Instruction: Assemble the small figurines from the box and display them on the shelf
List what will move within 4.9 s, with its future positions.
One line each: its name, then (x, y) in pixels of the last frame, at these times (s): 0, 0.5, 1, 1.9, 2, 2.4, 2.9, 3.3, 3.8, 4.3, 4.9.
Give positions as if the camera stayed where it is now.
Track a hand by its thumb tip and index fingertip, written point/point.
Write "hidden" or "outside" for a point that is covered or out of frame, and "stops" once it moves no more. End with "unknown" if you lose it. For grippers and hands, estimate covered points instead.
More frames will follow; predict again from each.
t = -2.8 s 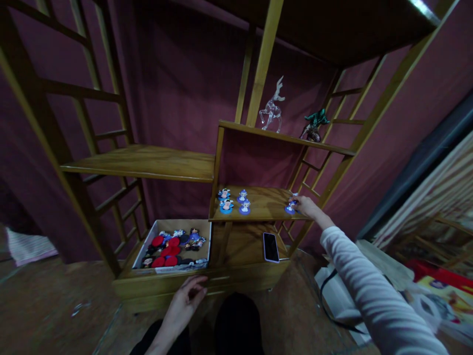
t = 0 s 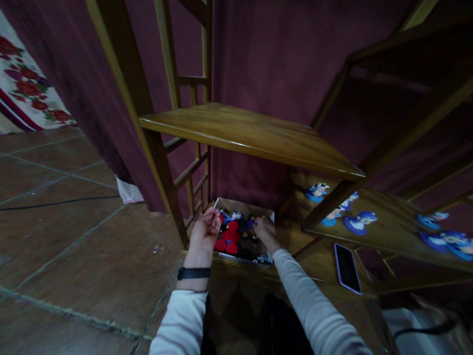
left hand: (214, 216)/(213, 209) (216, 216)/(215, 209) (253, 228)/(252, 225) (252, 233)/(250, 229) (251, 233)/(250, 229) (249, 227)/(248, 229) (251, 232)/(248, 231) (250, 233)/(248, 233) (250, 227)/(249, 229) (250, 229)/(249, 227) (249, 230)/(247, 225)
right hand: (255, 224)/(254, 223) (255, 226)/(255, 221) (252, 238)/(254, 231) (260, 227)/(258, 223) (259, 229)/(258, 224) stops

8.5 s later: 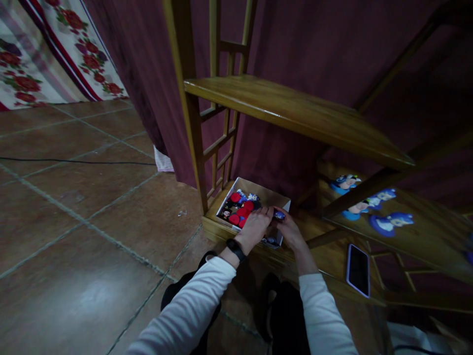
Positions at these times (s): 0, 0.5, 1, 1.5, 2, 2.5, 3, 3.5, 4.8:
purple duck figurine: (279, 215) (269, 209) (269, 209) (270, 210) (273, 208) (271, 208) (275, 213) (272, 214) (274, 207)
left hand: (267, 222)/(275, 210) (273, 220)/(272, 212) (274, 220)/(273, 213) (273, 216)/(273, 213) (272, 211)/(272, 209) (275, 218)/(270, 207) (272, 212)/(271, 203) stops
right hand: (271, 222)/(273, 208) (272, 217)/(272, 208) (277, 213)/(276, 207) stops

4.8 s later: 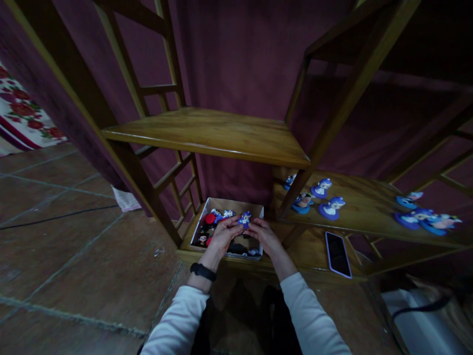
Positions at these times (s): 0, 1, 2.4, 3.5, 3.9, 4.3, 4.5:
purple duck figurine: (245, 220) (246, 226) (247, 261) (264, 294) (266, 294) (262, 292) (260, 288)
left hand: (244, 227)/(242, 217) (249, 234)/(245, 224) (249, 278)/(249, 262) (255, 311)/(259, 284) (252, 310)/(260, 284) (254, 308)/(260, 285) (258, 303)/(262, 282)
right hand: (248, 224)/(249, 222) (246, 227)/(246, 220) (255, 274)/(254, 260) (260, 308)/(260, 291) (258, 306)/(261, 289) (260, 302)/(260, 287) (262, 295)/(261, 279)

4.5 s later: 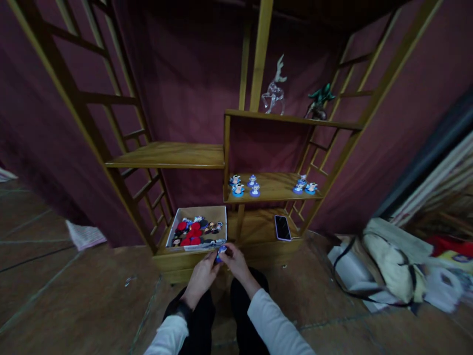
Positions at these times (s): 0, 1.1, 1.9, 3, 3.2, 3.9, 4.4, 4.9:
left hand: (220, 263)/(222, 252) (230, 259)/(229, 251) (226, 259)/(225, 250) (225, 261)/(222, 252) (225, 261)/(222, 252) (224, 262)/(224, 252) (224, 259)/(226, 254) (222, 258)/(220, 249)

